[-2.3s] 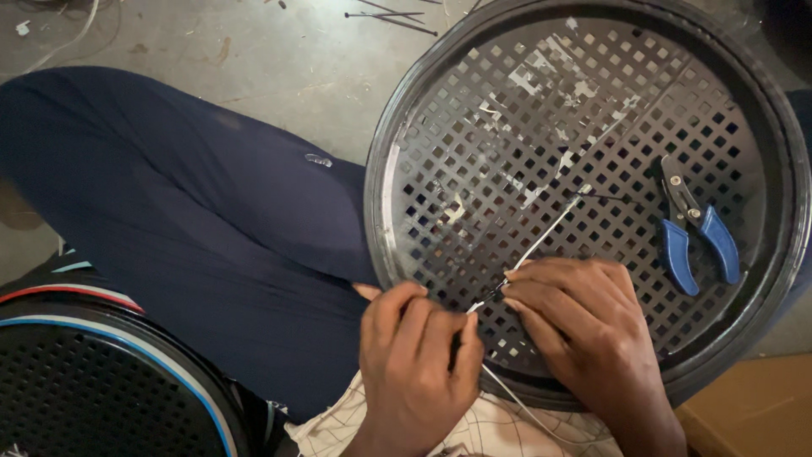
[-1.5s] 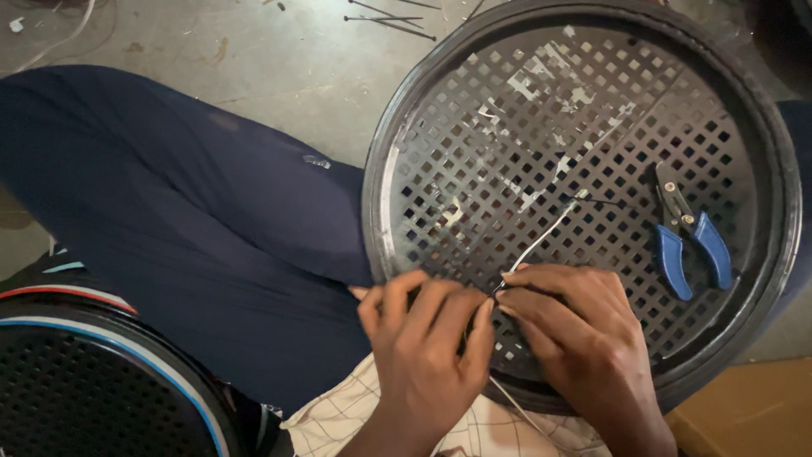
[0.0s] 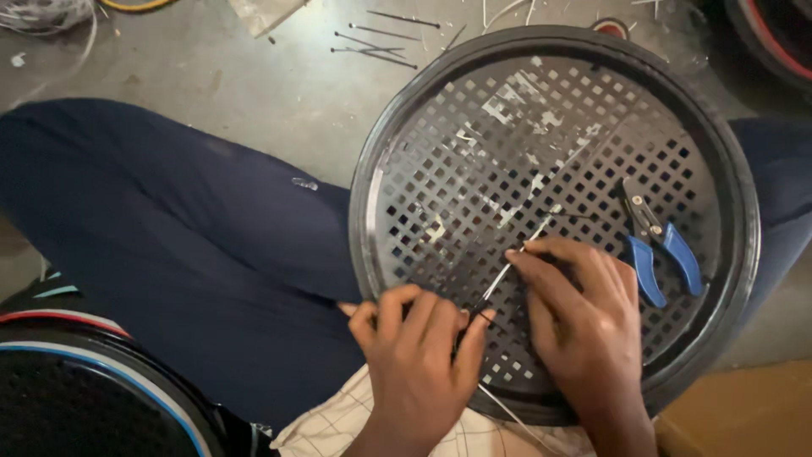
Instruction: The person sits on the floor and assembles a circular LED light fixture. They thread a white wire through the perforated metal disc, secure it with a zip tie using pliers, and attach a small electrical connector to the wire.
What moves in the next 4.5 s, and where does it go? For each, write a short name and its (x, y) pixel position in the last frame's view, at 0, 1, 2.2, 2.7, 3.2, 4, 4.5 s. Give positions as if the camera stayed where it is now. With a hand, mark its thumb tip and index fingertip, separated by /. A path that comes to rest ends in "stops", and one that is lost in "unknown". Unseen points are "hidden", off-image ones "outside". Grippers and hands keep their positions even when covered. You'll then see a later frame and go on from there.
black perforated round disc: (553, 225) (550, 234) (534, 222) (555, 214) (555, 215) (556, 211) (555, 208)
white wire with LED end: (487, 297) (483, 298) (471, 301) (470, 305) (467, 310) stops
black zip tie: hidden hidden hidden hidden (522, 356) (495, 359) (491, 356)
left hand: (487, 311)/(463, 322) (481, 318)/(472, 313) (471, 315)/(463, 304) (461, 339)/(446, 324) (449, 340)/(435, 330) (446, 337)/(365, 283) (444, 337)/(372, 277)
right hand: (535, 287)/(518, 255) outside outside (600, 271)/(620, 257) (563, 385)/(555, 374) (540, 388)/(542, 374) (543, 394)/(543, 375)

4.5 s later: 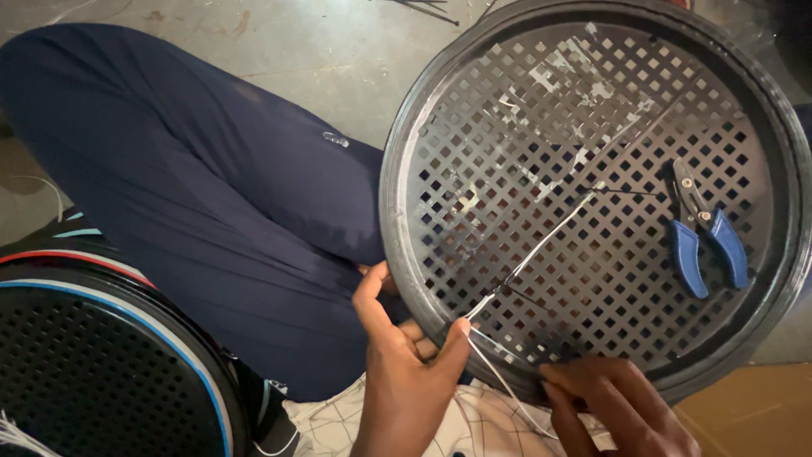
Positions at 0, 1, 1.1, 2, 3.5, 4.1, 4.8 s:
left hand: (463, 325)/(392, 257) (464, 321)/(416, 272) (463, 323)/(416, 273) (463, 326)/(420, 278) (461, 328)/(426, 284) (458, 331)/(428, 280) (449, 338)/(425, 278)
right hand: (556, 391)/(558, 372) (548, 394)/(554, 387) (553, 404)/(557, 395) (540, 398)/(539, 385) (529, 385)/(531, 370) (535, 387)/(538, 374) (525, 370)/(534, 356)

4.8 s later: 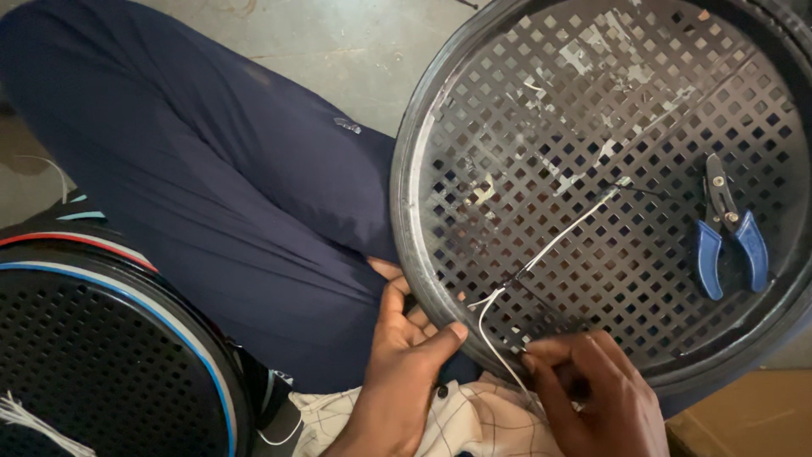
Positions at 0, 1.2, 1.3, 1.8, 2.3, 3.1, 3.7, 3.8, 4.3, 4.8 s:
black zip tie: (510, 348) (513, 349) (513, 346) (498, 330) (495, 311) (499, 309) (491, 314) (491, 316) (497, 331) (494, 331)
left hand: (459, 332)/(433, 269) (460, 330)/(438, 270) (462, 328)/(439, 273) (456, 313)/(451, 275) (491, 314)/(489, 290) (475, 320)/(487, 304) (477, 317)/(480, 303) (477, 315)/(481, 303) (484, 333)/(486, 317) (484, 324)/(482, 311)
right hand: (535, 365)/(545, 351) (534, 357)/(542, 342) (530, 354)/(541, 340) (508, 347)/(518, 334) (508, 326)/(515, 307) (509, 324)/(523, 310) (497, 324)/(511, 312) (498, 324)/(507, 311) (519, 334)/(522, 324) (513, 342)/(522, 333)

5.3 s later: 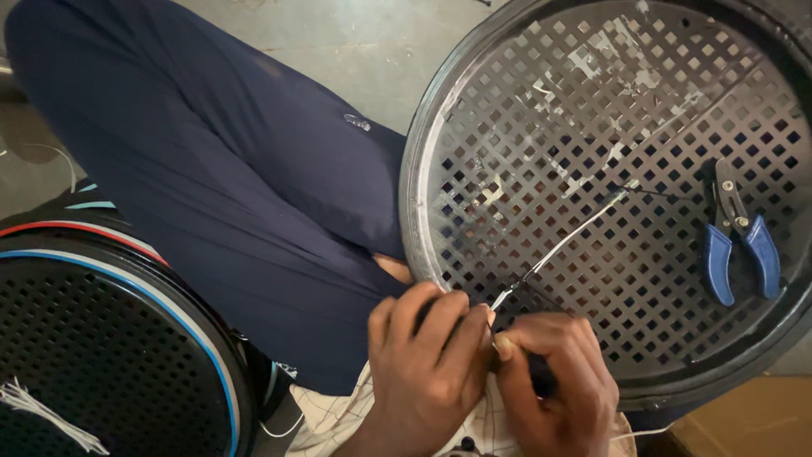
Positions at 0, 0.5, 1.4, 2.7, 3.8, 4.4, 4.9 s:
blue-handled pliers: (737, 227) (737, 227) (737, 227) (798, 311) (555, 336) (530, 368) (526, 359)
white wire with LED end: (502, 298) (499, 301) (501, 304) (504, 301) (543, 268) (512, 298) (513, 297)
black zip tie: (492, 335) (481, 328) (486, 329) (491, 324) hidden (488, 305) (489, 304)
left hand: (488, 330)/(483, 307) (468, 333)/(473, 307) (481, 330)/(479, 313) (494, 323)/(486, 304) (503, 296)/(517, 281) (485, 273)/(499, 250) (483, 277)/(497, 255)
right hand: (511, 343)/(517, 338) (499, 363)/(510, 342) (684, 270)/(759, 231) (759, 309)/(720, 298) (549, 323)/(538, 353) (537, 360)/(548, 394) (521, 342)/(529, 384)

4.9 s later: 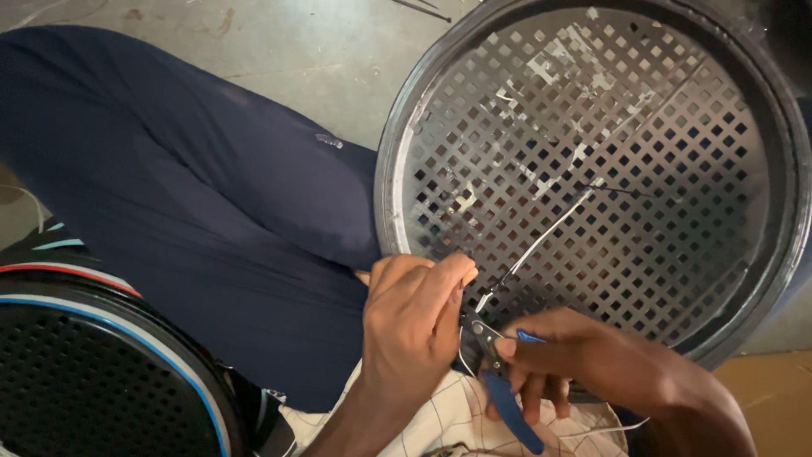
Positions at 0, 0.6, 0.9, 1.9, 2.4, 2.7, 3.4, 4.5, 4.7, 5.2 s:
black perforated round disc: (594, 189) (594, 186) (593, 204) (586, 203) (599, 211) (599, 211) (596, 206) (594, 191) (589, 198) (588, 196)
blue-handled pliers: (501, 359) (498, 356) (545, 322) (599, 233) (650, 232) (650, 219) (712, 231) (642, 109) (650, 110) (674, 114)
left hand: (455, 282)/(466, 261) (457, 282)/(468, 261) (452, 264)/(452, 250) (466, 269)/(464, 252) (443, 237)/(443, 231) outside (478, 36)/(448, 61) (495, 2)/(460, 41) (488, 3)/(457, 42) (488, 2)/(446, 43)
right hand: (497, 342)/(508, 382) (500, 339)/(512, 374) (547, 310)/(536, 339) (631, 218)/(579, 252) (670, 216)/(615, 227) (669, 208)/(616, 214) (710, 219)/(671, 207) (640, 100)/(659, 83) (755, 80)/(781, 66) (651, 88)/(662, 72)

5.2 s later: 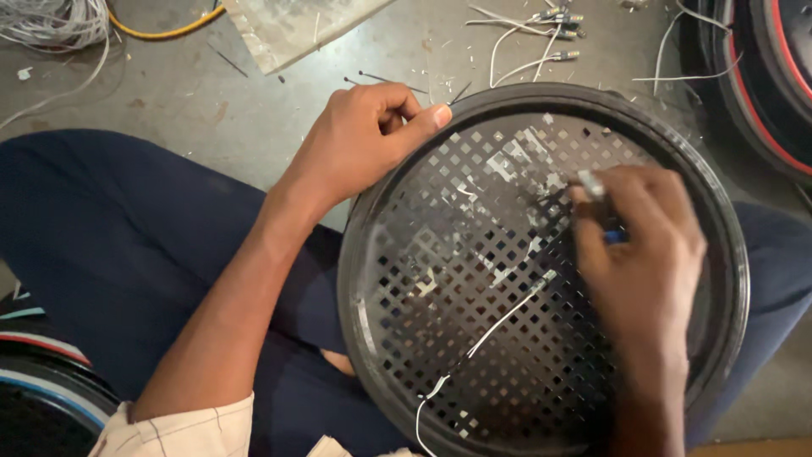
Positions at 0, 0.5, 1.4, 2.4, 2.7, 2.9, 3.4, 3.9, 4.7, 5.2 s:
black perforated round disc: (543, 277) (552, 281) (552, 281) (557, 276) (568, 208) (524, 158) (451, 151) (444, 155) stops
blue-handled pliers: (605, 216) (561, 218) (616, 207) (694, 234) (716, 242) (730, 247) (632, 156) (624, 158) (612, 152) (613, 149)
white wire with LED end: (441, 383) (441, 383) (441, 383) (459, 382) (479, 340) (469, 311) (446, 274) (448, 267) (444, 259) (443, 257)
left hand: (445, 115)/(413, 140) (449, 142)/(441, 112) (369, 77)/outside (478, 127)/(470, 143) (432, 85)/(437, 98) (353, 57)/(364, 69) (300, 58)/(271, 72) (313, 79)/(262, 77) (457, 177)/(447, 104) (445, 145)/(451, 100)
right hand: (586, 191)/(594, 179) (548, 228)/(568, 195) (603, 197)/(623, 182) unknown

